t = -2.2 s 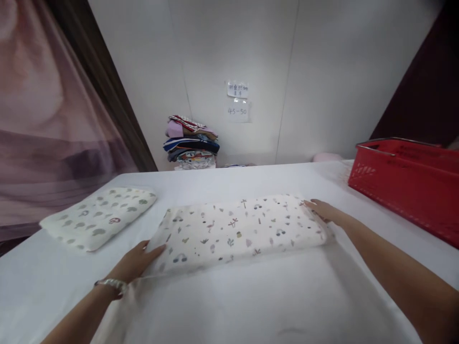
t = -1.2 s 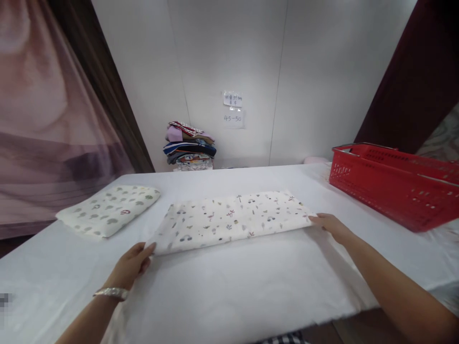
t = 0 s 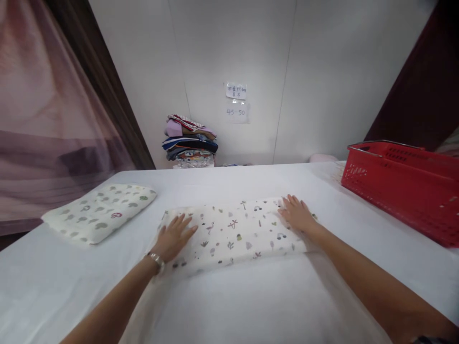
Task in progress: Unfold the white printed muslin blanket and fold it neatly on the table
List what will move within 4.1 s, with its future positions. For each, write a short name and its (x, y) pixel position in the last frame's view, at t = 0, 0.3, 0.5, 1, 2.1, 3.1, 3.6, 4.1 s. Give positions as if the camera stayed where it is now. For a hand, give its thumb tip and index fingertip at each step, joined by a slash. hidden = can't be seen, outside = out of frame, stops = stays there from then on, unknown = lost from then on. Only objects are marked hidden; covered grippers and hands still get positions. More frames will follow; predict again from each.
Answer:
white printed muslin blanket: (237, 232) (246, 233) (250, 232) (261, 231) (258, 231) (271, 230) (271, 230) (266, 234)
right hand: (281, 210)/(284, 200) (286, 211)/(287, 201) (286, 209)/(290, 200) (242, 217)/(245, 205) (217, 229)/(221, 215) (247, 195)/(229, 205) (235, 211)/(227, 211) (222, 203)/(221, 196)

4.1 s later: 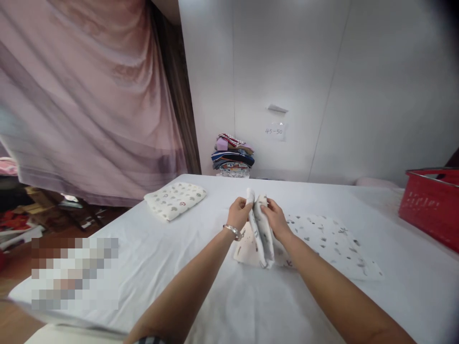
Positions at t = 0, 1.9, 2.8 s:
white printed muslin blanket: (298, 239) (279, 231) (269, 233)
right hand: (261, 205)/(259, 200) (243, 221)/(240, 218) (226, 209)/(230, 212)

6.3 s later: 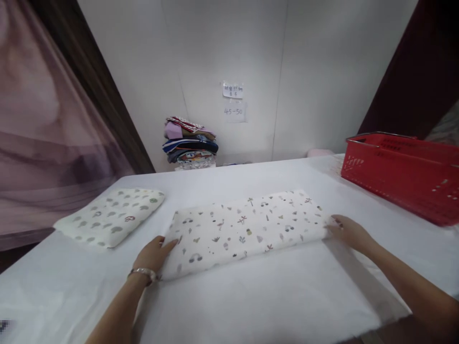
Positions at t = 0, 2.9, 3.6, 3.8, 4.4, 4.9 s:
white printed muslin blanket: (245, 229) (213, 250) (211, 245) (212, 244) (215, 246) (220, 246)
left hand: (177, 238)/(169, 242) (239, 225)/(237, 225) (278, 216)/(278, 219) (282, 215)/(282, 219) (286, 213)/(289, 206) (289, 211)/(290, 211)

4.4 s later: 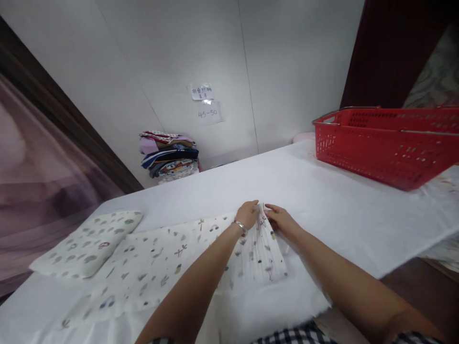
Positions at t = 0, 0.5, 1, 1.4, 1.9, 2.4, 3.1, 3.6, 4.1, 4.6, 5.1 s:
white printed muslin blanket: (183, 260) (184, 260) (183, 261) (186, 254) (183, 260) (183, 263) (187, 257) (190, 255) (184, 259) (189, 256) (193, 252)
left hand: (257, 210)/(259, 203) (257, 209)/(258, 208) (255, 204)/(255, 202) (259, 205)/(261, 203) (253, 201)/(256, 199) (252, 200)/(251, 197) (246, 207)/(246, 203) (251, 211)/(251, 206) (252, 213)/(251, 208) (252, 213)/(252, 211) (255, 207)/(256, 204)
right hand: (263, 211)/(263, 205) (265, 205)/(262, 208) (260, 208)/(261, 210) (263, 205)/(263, 209) (261, 215)/(259, 215) (279, 264)/(278, 265) (283, 273)/(273, 259) (284, 245)/(274, 239) (259, 218)/(263, 215) (259, 213)/(260, 212) (261, 212)/(258, 206)

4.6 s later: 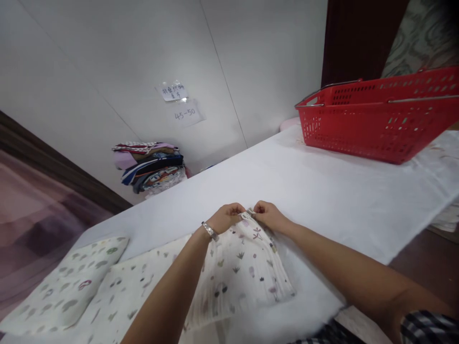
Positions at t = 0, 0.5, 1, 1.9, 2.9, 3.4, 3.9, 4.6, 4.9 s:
white printed muslin blanket: (179, 285) (183, 280) (182, 284) (179, 285) (179, 285) (175, 291) stops
left hand: (245, 219)/(245, 216) (248, 211)/(249, 207) (242, 219)/(247, 210) (243, 220)/(248, 213) (243, 214)/(251, 209) (240, 208)/(247, 203) stops
right hand: (254, 216)/(255, 214) (255, 215)/(251, 209) (259, 215)/(262, 216) (262, 218)/(261, 218) (256, 208)/(257, 205) (271, 254)/(265, 244) (290, 302)/(271, 287) (287, 274)/(277, 244) (276, 270)/(266, 237)

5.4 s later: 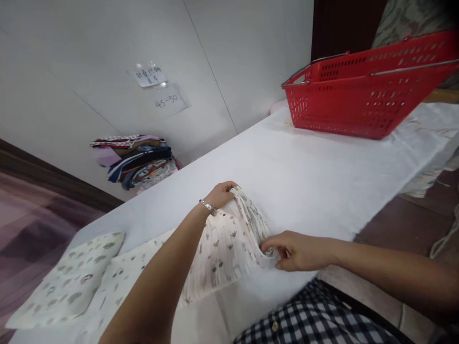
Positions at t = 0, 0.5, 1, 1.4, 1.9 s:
white printed muslin blanket: (172, 269) (171, 268) (172, 269) (174, 269) (182, 264)
right hand: (282, 268)/(264, 256) (285, 263)/(274, 265) (277, 270)/(278, 262) (277, 266)/(280, 260) (283, 245)/(267, 224)

